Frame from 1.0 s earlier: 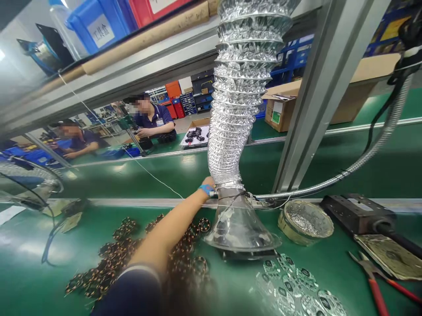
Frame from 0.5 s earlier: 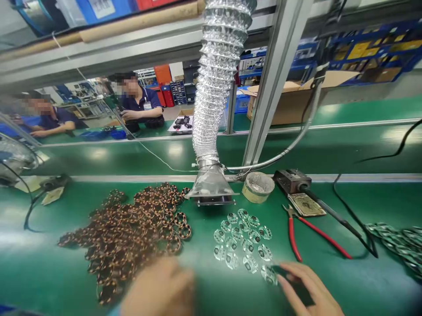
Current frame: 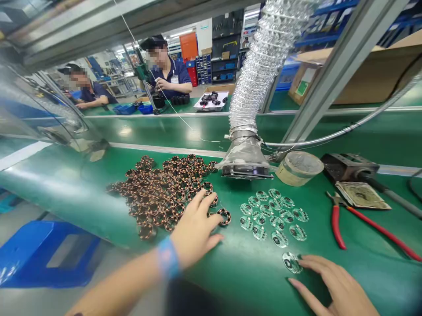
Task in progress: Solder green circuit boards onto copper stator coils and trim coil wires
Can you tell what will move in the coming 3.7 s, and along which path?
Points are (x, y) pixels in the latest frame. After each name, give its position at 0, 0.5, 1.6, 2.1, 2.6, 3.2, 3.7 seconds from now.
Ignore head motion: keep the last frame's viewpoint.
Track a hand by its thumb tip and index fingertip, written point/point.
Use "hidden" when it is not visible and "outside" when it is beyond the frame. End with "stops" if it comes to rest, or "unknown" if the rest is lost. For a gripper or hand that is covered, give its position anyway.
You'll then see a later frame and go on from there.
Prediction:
copper stator coil: (224, 217) (241, 248) stops
round green circuit board: (297, 248) (290, 270) (283, 269) (252, 246) (249, 252) (250, 257) (249, 257)
left hand: (219, 232)/(218, 219) (220, 236)/(220, 229) unknown

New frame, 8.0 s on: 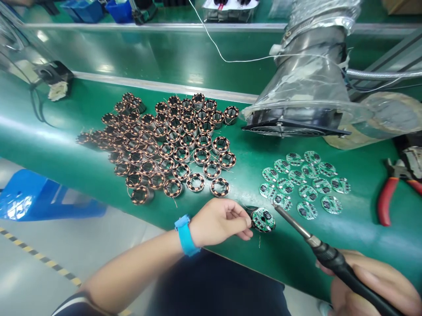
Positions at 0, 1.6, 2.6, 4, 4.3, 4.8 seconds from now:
soldering iron: hidden (317, 237) (317, 228) (333, 254) (320, 235) (288, 221)
left hand: (250, 224)/(249, 225) (252, 225)/(248, 225) (254, 219)/(256, 220) (251, 222)/(253, 228) stops

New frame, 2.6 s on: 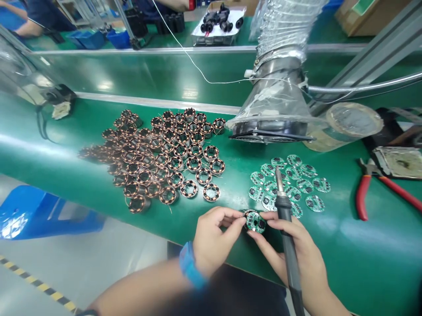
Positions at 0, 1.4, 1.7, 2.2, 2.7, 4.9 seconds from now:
soldering iron: (286, 221) (298, 243) (284, 225) (263, 217) (402, 244) hidden
left hand: (242, 220)/(244, 221) (240, 223)/(242, 228) (239, 223)/(244, 231) (239, 224)/(242, 231) (238, 224)/(239, 231) (241, 230)/(246, 227)
right hand: (255, 229)/(268, 224) (305, 259)/(300, 247) (272, 239)/(264, 236) (259, 228)/(247, 228) (376, 249)/(382, 238) unknown

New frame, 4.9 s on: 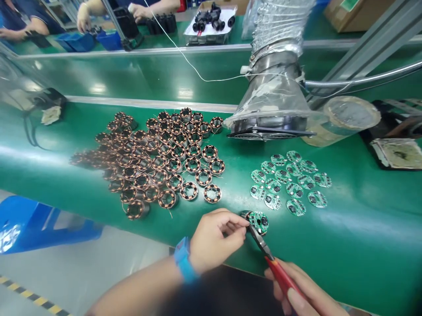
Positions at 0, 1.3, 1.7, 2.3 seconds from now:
left hand: (245, 231)/(250, 228) (244, 216)/(243, 202) (251, 212)/(254, 205) (250, 209)/(253, 205)

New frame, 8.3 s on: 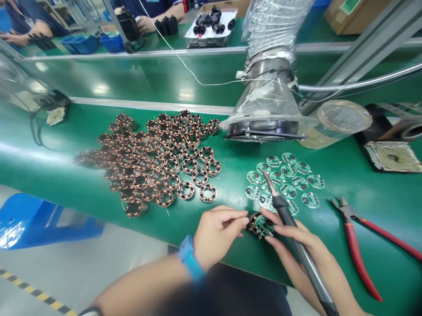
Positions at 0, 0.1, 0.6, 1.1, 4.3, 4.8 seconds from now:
soldering iron: (286, 218) (285, 218) (290, 216) (288, 215) (291, 222) (307, 219)
left hand: (246, 219)/(251, 215) (251, 216)/(254, 214) (245, 223)/(255, 213) (244, 221)/(253, 213) (250, 224)/(253, 222) (258, 233)/(257, 216)
right hand: (273, 234)/(271, 228) (274, 234)/(271, 226) (273, 233)/(273, 219) (273, 234)/(274, 216) (282, 237)/(274, 239) (274, 234)/(293, 235)

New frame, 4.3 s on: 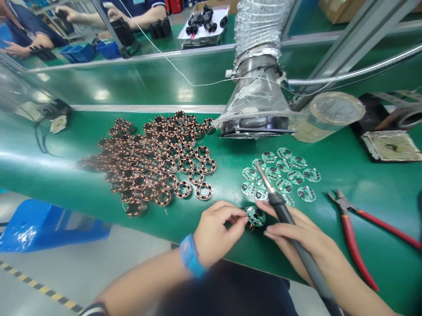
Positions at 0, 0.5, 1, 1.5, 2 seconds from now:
round green circuit board: (256, 216) (266, 220) (263, 216) (267, 219) (260, 218)
soldering iron: (285, 216) (299, 212) (300, 215) (301, 214) (290, 213)
left hand: (245, 219)/(249, 217) (253, 228)/(253, 211) (252, 229)/(250, 209) (252, 228)/(251, 212) (248, 221)/(256, 218)
right hand: (276, 231)/(268, 232) (269, 228)/(286, 228) (265, 231)/(279, 230) (268, 230)/(288, 232) (260, 229)/(278, 232)

